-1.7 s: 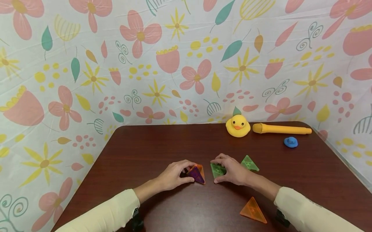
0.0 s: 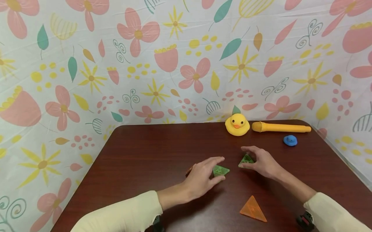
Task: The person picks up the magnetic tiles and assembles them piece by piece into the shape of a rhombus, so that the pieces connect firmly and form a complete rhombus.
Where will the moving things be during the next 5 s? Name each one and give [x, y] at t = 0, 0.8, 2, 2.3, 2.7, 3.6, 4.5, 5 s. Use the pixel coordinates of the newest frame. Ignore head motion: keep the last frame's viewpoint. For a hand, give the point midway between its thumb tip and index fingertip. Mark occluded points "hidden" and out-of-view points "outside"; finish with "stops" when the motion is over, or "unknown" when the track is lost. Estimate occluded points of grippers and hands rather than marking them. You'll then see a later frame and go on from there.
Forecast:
green triangular magnetic tile: [247, 160] [247, 161] [248, 161] [249, 160] [248, 159] [227, 159] [220, 163] [220, 163]
left hand: [231, 168] [229, 177] [228, 181] stops
right hand: [246, 157] [251, 160] [251, 160] [253, 156] [252, 158] [235, 158] [227, 162] [227, 162]

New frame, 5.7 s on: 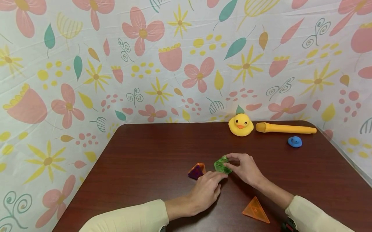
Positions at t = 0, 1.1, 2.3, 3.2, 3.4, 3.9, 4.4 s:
orange triangular magnetic tile: [256, 211] [256, 211] [256, 211] [251, 204] [251, 204] [253, 204] [253, 199]
right hand: [230, 162] [241, 168] [257, 200] [256, 201] [256, 201] [255, 204] [255, 200]

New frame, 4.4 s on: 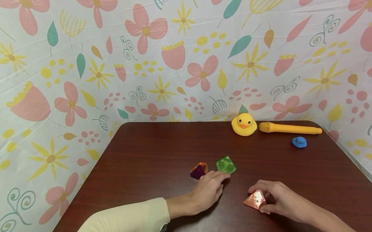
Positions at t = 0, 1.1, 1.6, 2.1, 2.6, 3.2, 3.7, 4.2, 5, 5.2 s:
orange triangular magnetic tile: [256, 200] [244, 180] [234, 177] [230, 175] [229, 174] [228, 173] stops
right hand: [259, 201] [252, 180] [242, 176] [238, 173] [237, 172] [238, 170] [236, 163] [235, 164] [233, 167] [231, 169]

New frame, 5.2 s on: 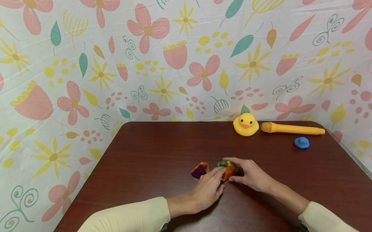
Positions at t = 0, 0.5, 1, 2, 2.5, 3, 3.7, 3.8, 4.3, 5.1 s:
green triangular magnetic tile: [223, 166] [223, 166] [223, 166] [221, 166] [221, 171] [222, 171] [221, 171] [221, 171] [218, 171] [215, 171]
green triangular magnetic tile: [225, 163] [225, 163] [224, 163] [224, 163] [225, 164] [224, 165] [224, 165] [224, 165] [221, 165] [218, 165]
orange triangular magnetic tile: [229, 171] [230, 170] [230, 170] [229, 170] [228, 171] [228, 171] [228, 171] [228, 171] [224, 172] [221, 173]
left hand: [231, 177] [231, 178] [231, 178] [230, 178] [223, 169] [206, 164] [205, 171] stops

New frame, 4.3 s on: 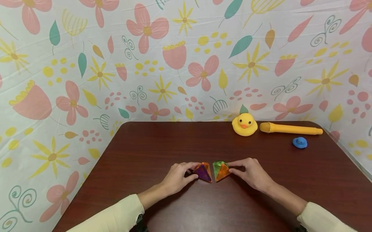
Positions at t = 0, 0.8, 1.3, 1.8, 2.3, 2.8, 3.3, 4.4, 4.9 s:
right hand: [233, 168] [229, 168] [231, 170] [232, 171] [232, 171] [232, 170] [232, 169] [219, 171] [216, 171]

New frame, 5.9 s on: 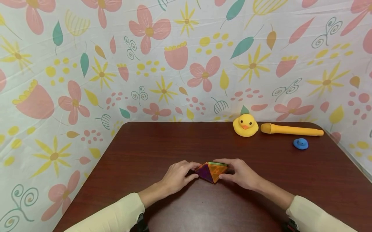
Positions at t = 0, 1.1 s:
right hand: [222, 169] [232, 166]

